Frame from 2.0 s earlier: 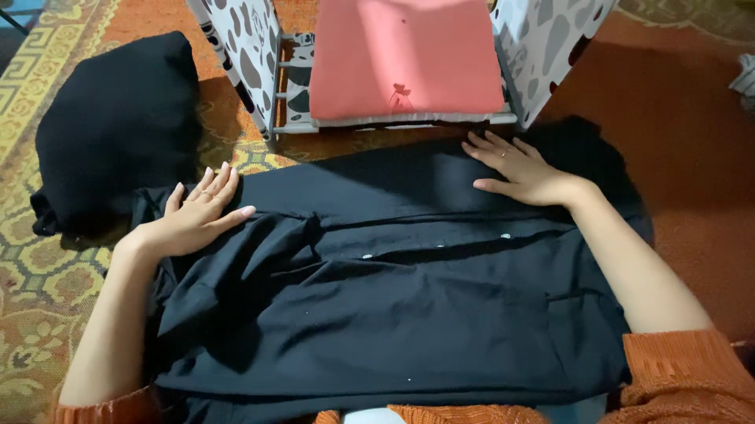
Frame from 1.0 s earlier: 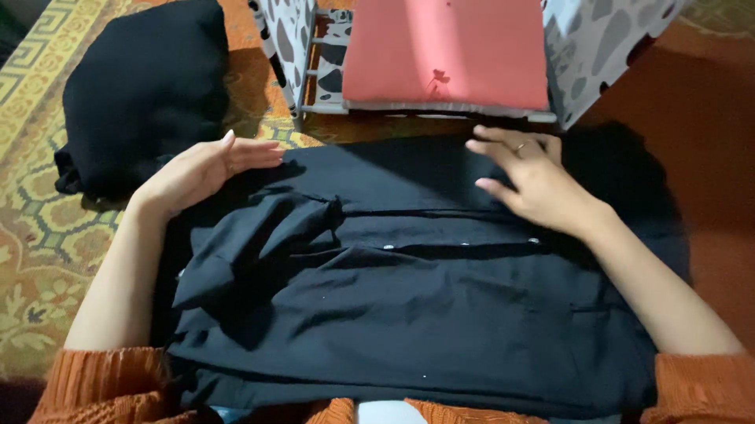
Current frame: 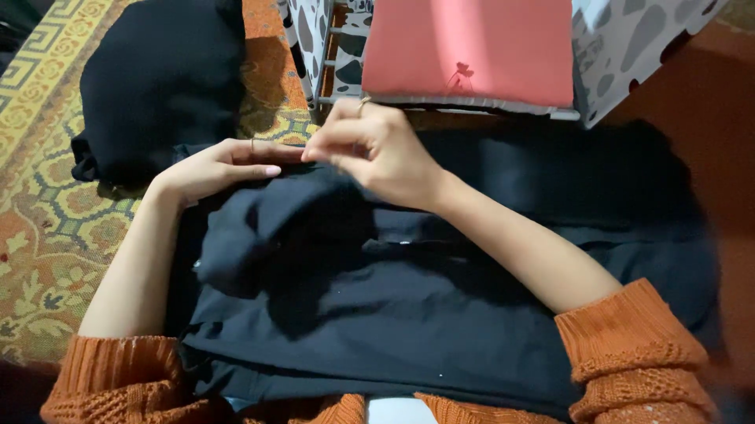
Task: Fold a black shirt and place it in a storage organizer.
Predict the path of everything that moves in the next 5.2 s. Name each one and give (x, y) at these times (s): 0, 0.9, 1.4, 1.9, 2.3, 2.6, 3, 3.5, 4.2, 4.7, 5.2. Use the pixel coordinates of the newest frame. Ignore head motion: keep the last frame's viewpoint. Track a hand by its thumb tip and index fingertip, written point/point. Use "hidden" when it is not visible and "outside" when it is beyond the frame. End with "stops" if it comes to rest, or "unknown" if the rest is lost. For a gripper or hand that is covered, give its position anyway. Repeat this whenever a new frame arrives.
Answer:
black button-up shirt: (434, 265) (434, 258) (425, 260) (428, 249) (427, 249) (422, 250) (419, 254) (419, 254) (409, 247) (406, 242) (404, 243)
left hand: (277, 170)/(303, 156) (271, 190)/(301, 168) (269, 180)/(290, 165) (263, 166)/(267, 156) (260, 165)/(263, 152) (194, 112)/(200, 107) (215, 146)/(211, 131) (208, 122)/(197, 117) (333, 244)/(369, 192) (312, 218)/(362, 180) (297, 208)/(344, 179)
right hand: (316, 159)/(314, 150) (471, 86)/(459, 112) (519, 168)/(513, 159) (511, 178)/(510, 163) (523, 175)/(518, 152) (517, 185)/(515, 137) (515, 199)/(515, 151) (530, 201)/(527, 154) (605, 214)/(589, 195) (567, 220)/(567, 195) (607, 208)/(586, 199)

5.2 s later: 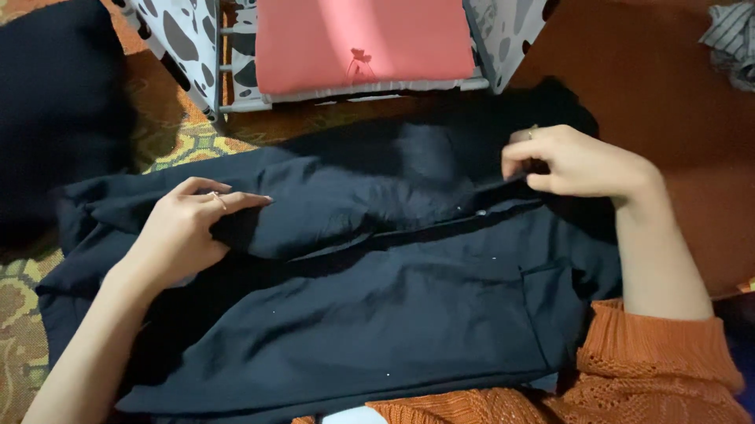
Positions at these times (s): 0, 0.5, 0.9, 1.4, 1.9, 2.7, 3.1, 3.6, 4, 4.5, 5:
black button-up shirt: (344, 253) (349, 253) (349, 250) (349, 256) (349, 256) (367, 258) (370, 258) (368, 259) (369, 260) (367, 260) (359, 264)
left hand: (223, 239)/(269, 198) (242, 215)/(259, 170) (223, 208)/(207, 155) (184, 182)/(180, 164) (169, 169)/(163, 165) (169, 171)/(163, 162) (173, 172)/(168, 165) (171, 174)/(164, 165) (169, 174)/(164, 168) (170, 174)/(165, 167) (248, 207)/(252, 177)
right hand: (531, 181)/(511, 175) (446, 168)/(440, 124) (493, 169)/(480, 113) (547, 115)/(562, 107) (598, 68)/(613, 72) (639, 81)/(630, 69) (617, 86)/(633, 82) (613, 111)/(625, 100) (610, 112)/(622, 108) (612, 108)/(622, 102) (523, 113)/(514, 113)

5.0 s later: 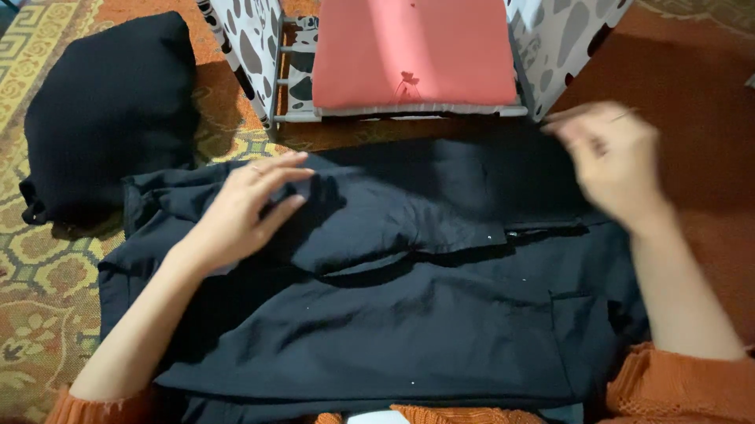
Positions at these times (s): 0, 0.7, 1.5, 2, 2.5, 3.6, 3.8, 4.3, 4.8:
left hand: (298, 201)/(304, 174) (305, 247)/(298, 178) (260, 184)/(230, 140) (318, 275)/(319, 197) (234, 270)/(245, 189) (270, 228)/(261, 173) (244, 216)/(227, 163) (206, 194)/(201, 170) (178, 173)/(157, 168)
right hand: (568, 131)/(558, 130) (434, 239)/(431, 172) (436, 244)/(432, 174) stops

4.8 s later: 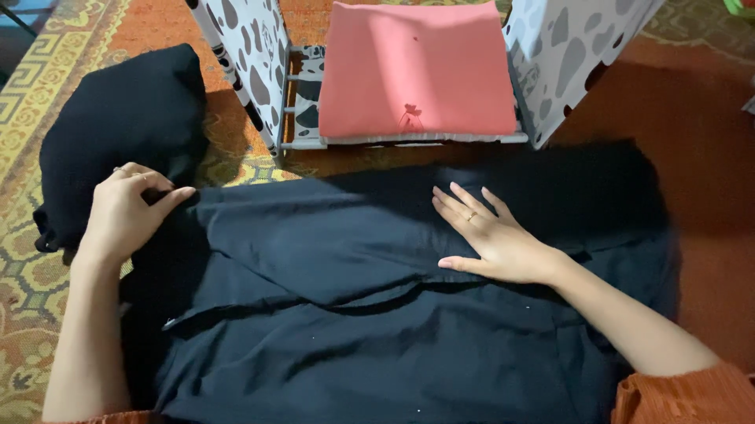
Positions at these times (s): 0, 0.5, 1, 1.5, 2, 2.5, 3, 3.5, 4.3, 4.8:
left hand: (190, 196)/(170, 192) (247, 195)/(241, 171) (315, 259)/(316, 205) (311, 255)/(303, 199) (311, 247)/(294, 193) (305, 239)/(282, 177) (308, 242)/(295, 188) (300, 232)/(268, 180) (299, 243)/(290, 191) (302, 237)/(294, 183)
right hand: (443, 267)/(437, 200) (443, 267)/(437, 202) (444, 261)/(438, 200) (527, 231)/(509, 171) (587, 183)/(605, 156) (446, 260)/(432, 209) (521, 222)/(509, 165) (512, 191)/(525, 168) (456, 265)/(442, 212) (457, 267)/(442, 213)

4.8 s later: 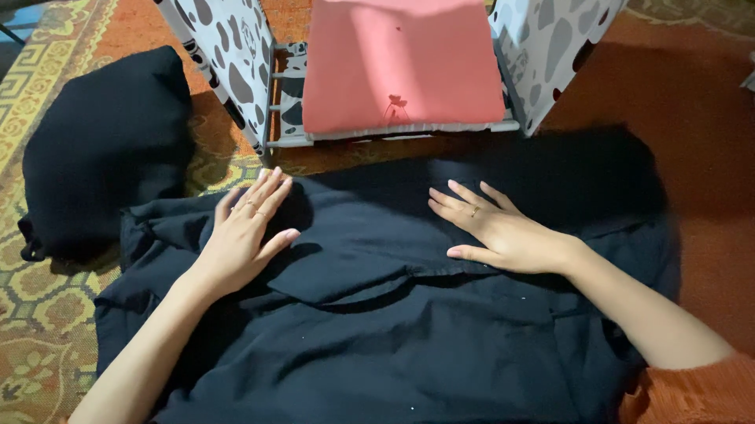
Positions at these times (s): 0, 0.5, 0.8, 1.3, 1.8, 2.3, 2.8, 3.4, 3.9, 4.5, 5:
left hand: (293, 233)/(282, 179) (293, 237)/(283, 187) (293, 236)/(277, 184) (294, 235)/(279, 183) (316, 252)/(312, 193) (301, 242)/(288, 187) (260, 233)/(237, 182) (320, 254)/(318, 193) (285, 242)/(273, 187) (280, 234)/(260, 181) (299, 243)/(297, 188)
right hand: (451, 257)/(434, 204) (451, 255)/(433, 203) (450, 255)/(433, 201) (452, 253)/(434, 201) (459, 256)/(440, 201) (497, 221)/(487, 162) (591, 185)/(586, 158) (454, 236)/(442, 180) (466, 250)/(450, 188) (512, 174)/(513, 158) (459, 251)/(438, 197)

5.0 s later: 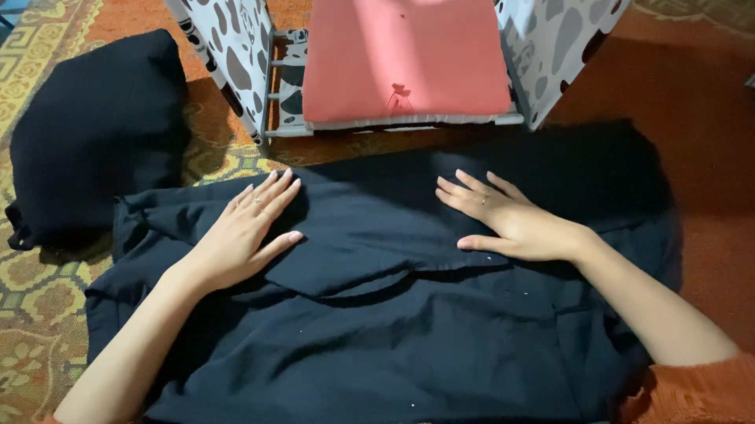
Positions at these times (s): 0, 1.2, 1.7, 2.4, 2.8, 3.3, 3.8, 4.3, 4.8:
black button-up shirt: (387, 280) (390, 280) (387, 281) (393, 280) (400, 279) (395, 285) (393, 286) (396, 287) (405, 288)
left hand: (298, 238)/(296, 182) (297, 241)/(291, 186) (269, 214)/(265, 176) (304, 238)/(307, 193) (304, 234)/(294, 182) (331, 246)/(335, 196) (317, 249)/(313, 194) (276, 251)/(260, 192) (205, 231)/(196, 206)
right hand: (460, 248)/(440, 193) (490, 205)/(485, 153) (485, 202)/(483, 154) (489, 204)/(486, 156) (493, 204)/(488, 159) (436, 262)/(423, 195) (469, 217)/(463, 163) (539, 220)/(527, 170) (543, 184)/(562, 199)

